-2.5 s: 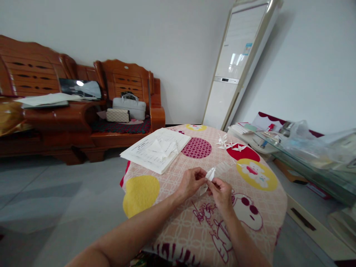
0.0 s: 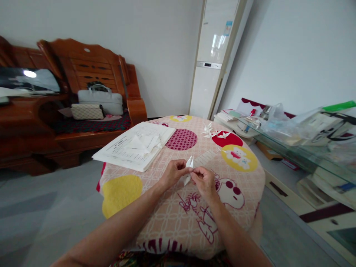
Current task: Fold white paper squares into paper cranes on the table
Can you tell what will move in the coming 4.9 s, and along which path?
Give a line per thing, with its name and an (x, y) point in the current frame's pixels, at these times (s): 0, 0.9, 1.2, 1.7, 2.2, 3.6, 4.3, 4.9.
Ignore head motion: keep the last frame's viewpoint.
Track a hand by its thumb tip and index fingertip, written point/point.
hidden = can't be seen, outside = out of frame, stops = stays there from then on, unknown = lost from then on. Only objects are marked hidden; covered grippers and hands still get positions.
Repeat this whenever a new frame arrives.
partly folded white paper crane: (189, 168) (184, 176) (185, 173) (187, 159) (186, 156) (186, 161) (187, 160) (183, 159)
left hand: (194, 169)/(187, 172) (186, 173)/(184, 177) (188, 169)/(185, 174) (190, 150)/(186, 155) (188, 149)/(184, 153) (187, 151)/(184, 156) (188, 154)/(188, 158) (186, 155)/(182, 159)
right hand: (192, 174)/(192, 178) (189, 181)/(187, 179) (188, 174)/(186, 176) (189, 157)/(190, 162) (188, 154)/(190, 159) (188, 159)/(192, 163) (188, 156)/(188, 161) (185, 157)/(185, 165)

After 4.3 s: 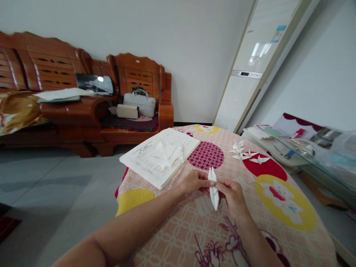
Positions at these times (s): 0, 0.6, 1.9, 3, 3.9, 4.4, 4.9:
partly folded white paper crane: (214, 188) (208, 185) (206, 184) (206, 188) (207, 198) stops
left hand: (217, 183)/(214, 184) (213, 181)/(207, 183) (209, 182)/(207, 179) (210, 185)/(209, 181) (202, 197)/(208, 198) (206, 209)/(208, 204) (206, 194)/(204, 198)
right hand: (215, 183)/(214, 189) (211, 183)/(210, 193) (208, 187)/(208, 196) (208, 189)/(208, 197) (212, 199)/(205, 201) (214, 200)/(204, 198) (211, 198)/(210, 203)

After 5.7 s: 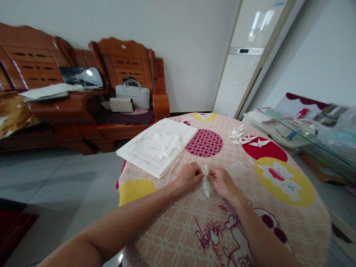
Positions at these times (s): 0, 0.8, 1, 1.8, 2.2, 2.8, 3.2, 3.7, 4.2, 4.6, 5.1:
partly folded white paper crane: (205, 181) (205, 181) (205, 181) (206, 181) (205, 180) (205, 184) (205, 185) (207, 185) (210, 182) (209, 160) (208, 164)
left hand: (201, 175)/(200, 179) (199, 175)/(199, 178) (199, 175)/(199, 178) (202, 181)/(207, 185) (201, 185)/(205, 187) (203, 178)/(207, 177) (206, 177)/(207, 178) (203, 174)/(206, 176) (202, 172)/(206, 174) (202, 164)/(203, 166) (206, 168)/(204, 171)
right hand: (208, 176)/(209, 182) (208, 175)/(207, 179) (207, 175)/(207, 180) (208, 178)/(209, 180) (208, 178)/(209, 180) (207, 179)/(208, 181) (208, 180)/(208, 182) (206, 178)/(208, 179) (206, 173)/(207, 177) (208, 170)/(209, 166) (209, 168)/(210, 169)

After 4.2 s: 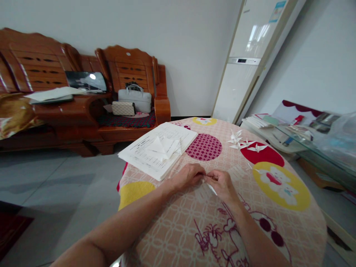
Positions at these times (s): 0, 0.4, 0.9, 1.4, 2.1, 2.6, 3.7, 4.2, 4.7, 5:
partly folded white paper crane: (210, 185) (208, 163) (208, 167) (207, 171) (202, 188) (202, 187) (204, 180) stops
left hand: (202, 176)/(205, 177) (202, 167)/(203, 169) (205, 171)/(204, 174) (207, 172)/(205, 173) (199, 192)/(195, 194) (198, 192)/(197, 193) (199, 182)/(196, 185) (199, 182)/(197, 185) (198, 182)/(197, 182) (199, 183)/(198, 181)
right hand: (206, 176)/(207, 180) (208, 173)/(208, 170) (209, 171)/(210, 172) (210, 173)/(210, 177) (204, 191)/(204, 197) (206, 190)/(204, 197) (205, 184)/(207, 189) stops

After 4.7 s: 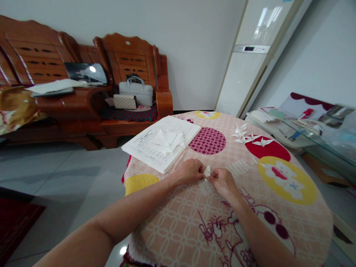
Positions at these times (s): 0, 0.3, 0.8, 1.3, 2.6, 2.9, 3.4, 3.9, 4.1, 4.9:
partly folded white paper crane: (207, 174) (207, 173) (208, 173) (209, 171) (213, 171) stops
left hand: (202, 176)/(201, 176) (202, 176)/(201, 175) (202, 177)/(202, 176) (205, 178)/(202, 182) (217, 180)/(210, 183) (217, 178)/(209, 181) (215, 179)/(209, 182) (212, 176)/(208, 179) (213, 177)/(208, 173) (214, 180)/(211, 173)
right hand: (208, 177)/(211, 181) (208, 179)/(211, 182) (209, 178)/(210, 181) (209, 179)/(208, 183) (216, 178)/(214, 185) (216, 179)/(214, 186) (215, 180)/(216, 191) (214, 180)/(214, 189) (216, 179)/(216, 190) (216, 178)/(214, 178)

